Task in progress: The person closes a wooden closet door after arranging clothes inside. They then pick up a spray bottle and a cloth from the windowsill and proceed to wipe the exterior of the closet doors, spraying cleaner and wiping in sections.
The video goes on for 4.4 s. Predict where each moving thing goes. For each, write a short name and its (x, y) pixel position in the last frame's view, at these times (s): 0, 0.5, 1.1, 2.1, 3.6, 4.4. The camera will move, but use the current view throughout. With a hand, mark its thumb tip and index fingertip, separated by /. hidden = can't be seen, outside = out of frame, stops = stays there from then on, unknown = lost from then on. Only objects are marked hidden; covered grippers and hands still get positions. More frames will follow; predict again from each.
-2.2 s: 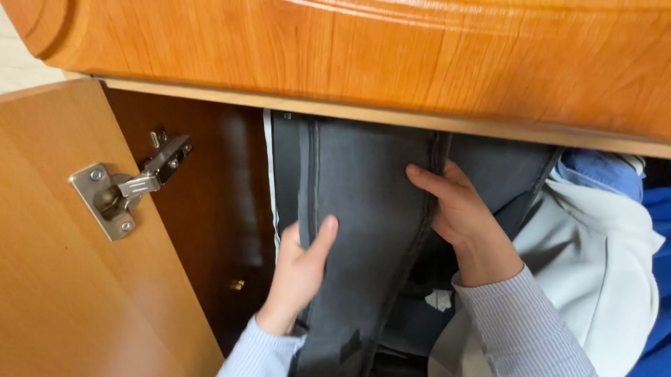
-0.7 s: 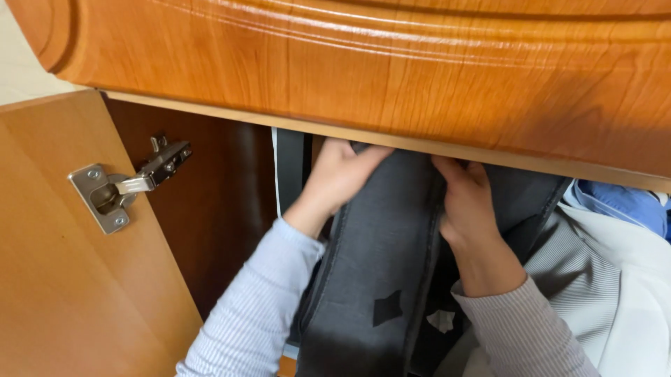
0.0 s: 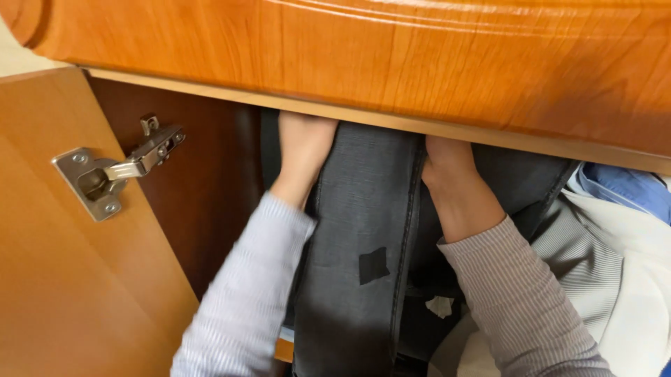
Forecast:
dark gray jeans: (356, 246) (369, 253) (360, 246) (386, 233) (353, 197) (370, 187)
left hand: (350, 154)/(333, 134) (347, 176)/(351, 207) (321, 131)/(320, 143) (354, 118)/(349, 120) (297, 174)/(282, 165) (386, 344)/(379, 318)
right hand: (402, 102)/(414, 99) (414, 154)/(427, 136) (413, 165)/(407, 181) (454, 129)/(454, 120) (424, 227)/(435, 195) (496, 338)/(520, 302)

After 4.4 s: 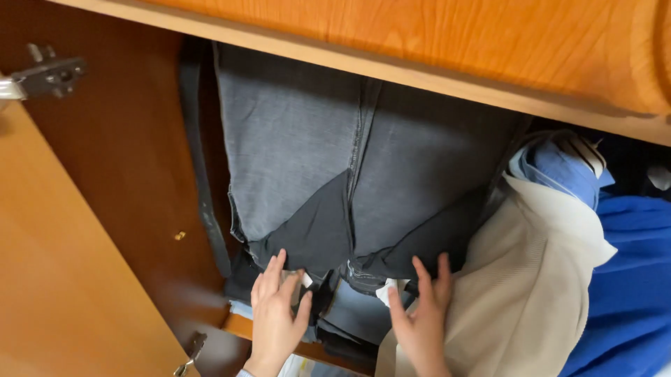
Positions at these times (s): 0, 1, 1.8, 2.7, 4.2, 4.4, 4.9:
wooden closet door: (58, 288) (58, 288) (70, 236) (156, 234) (180, 239) (178, 238) (183, 231)
wooden closet door: hidden outside outside outside outside outside (364, 310)
left hand: (307, 294)/(304, 274) outside outside outside/(148, 352) (246, 355)/(210, 327) (250, 355)/(214, 326) (257, 346)/(222, 314)
right hand: (394, 289)/(415, 261) outside/(344, 374) outside outside outside outside (284, 346)/(286, 335)

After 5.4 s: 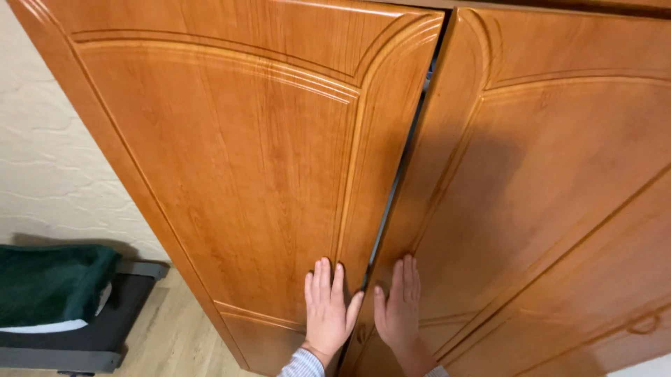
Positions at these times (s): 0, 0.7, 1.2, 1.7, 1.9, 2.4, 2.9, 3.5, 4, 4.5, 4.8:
wooden closet door: (246, 188) (220, 188) (239, 180) (311, 182) stops
wooden closet door: (514, 194) (511, 193) (513, 195) (523, 213) stops
left hand: (361, 294)/(339, 267) (360, 290)/(347, 272) (355, 286)/(346, 266) (390, 314)/(373, 270) (414, 348)/(397, 298) outside/(518, 369) outside unknown
right hand: (379, 289)/(399, 263) (351, 297)/(368, 275) (356, 284)/(370, 259) (429, 327)/(459, 286) (481, 369)/(519, 329) outside outside unknown

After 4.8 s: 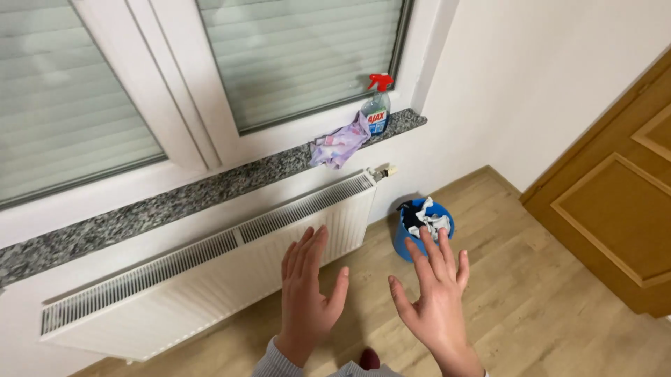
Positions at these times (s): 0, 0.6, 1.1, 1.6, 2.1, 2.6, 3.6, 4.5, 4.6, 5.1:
Ajax spray bottle with red trigger: (376, 109) (376, 109) (376, 109) (376, 109) (314, 103) (322, 114) (566, 160) (611, 221) (569, 215) (364, 168)
lilac and pink patterned cloth: (341, 143) (341, 143) (341, 143) (341, 143) (292, 133) (291, 82) (656, 203) outside (621, 300) (361, 278)
left hand: (344, 269)/(325, 232) (341, 168)/(326, 145) (315, 126)/(306, 113) (284, 170)/(277, 173) (277, 179)/(277, 187) (263, 148)/(271, 155) (564, 252)/(640, 317) outside outside (327, 374)/(282, 367)
right hand: (393, 278)/(406, 243) (378, 174)/(383, 146) (357, 123)/(363, 99) (330, 134)/(334, 117) (319, 137)/(312, 132) (311, 147)/(309, 150) (448, 217)/(449, 215) (450, 267)/(443, 270) (426, 267)/(417, 272) (292, 237)/(274, 242)

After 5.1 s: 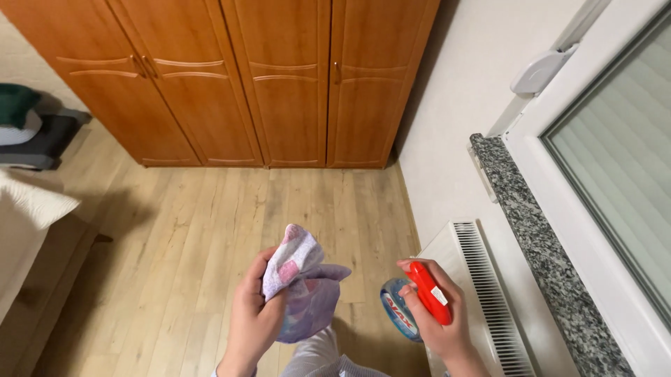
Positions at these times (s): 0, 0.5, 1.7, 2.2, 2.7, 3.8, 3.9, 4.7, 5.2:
Ajax spray bottle with red trigger: (411, 304) (391, 143) (372, 17) outside (360, 4) (347, 20) (348, 28) outside outside
lilac and pink patterned cloth: (302, 285) (321, 79) (340, 4) outside outside (375, 15) (368, 31) (369, 27) (383, 4)
left hand: (277, 287)/(292, 252) (299, 154)/(310, 135) (328, 65)/(313, 57) (348, 48)/(343, 45) (353, 51)/(351, 42) (354, 69)/(348, 68) (355, 75)/(355, 68) (354, 13)/(349, 9) (361, 33)/(352, 33)
right hand: (407, 287)/(402, 267) (396, 175)/(395, 165) (371, 66)/(368, 64) (351, 51)/(354, 54) (362, 49)/(361, 51) (382, 78)/(384, 72) (371, 93)/(369, 83) (376, 84)/(376, 73) (404, 50)/(418, 40)

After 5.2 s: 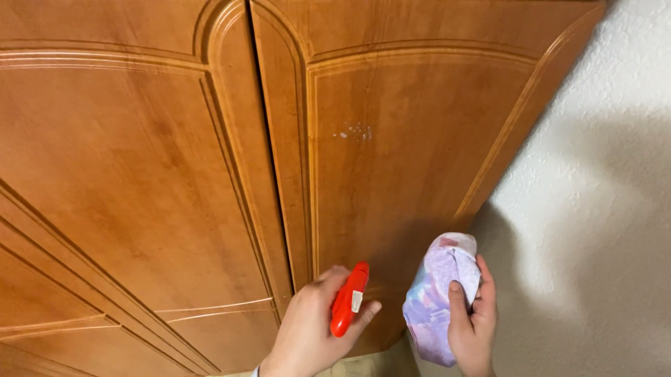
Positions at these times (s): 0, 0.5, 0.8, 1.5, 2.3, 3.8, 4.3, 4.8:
Ajax spray bottle with red trigger: (346, 312) (292, 320) (259, 335) (238, 337) (231, 344) hidden hidden (159, 323)
lilac and pink patterned cloth: (440, 295) (461, 261) (420, 159) (398, 213) (354, 240) (405, 114) (280, 162) (345, 230)
left hand: (378, 305)/(358, 294) (323, 305)/(316, 291) (283, 310)/(280, 300) (258, 317)/(260, 309) (248, 327)/(249, 315) unknown
right hand: (457, 285)/(478, 259) (470, 255)/(503, 235) (428, 155)/(445, 129) (384, 201)/(362, 196) (328, 235)/(308, 231) (421, 99)/(423, 56) (249, 150)/(211, 129) (321, 221)/(302, 216)

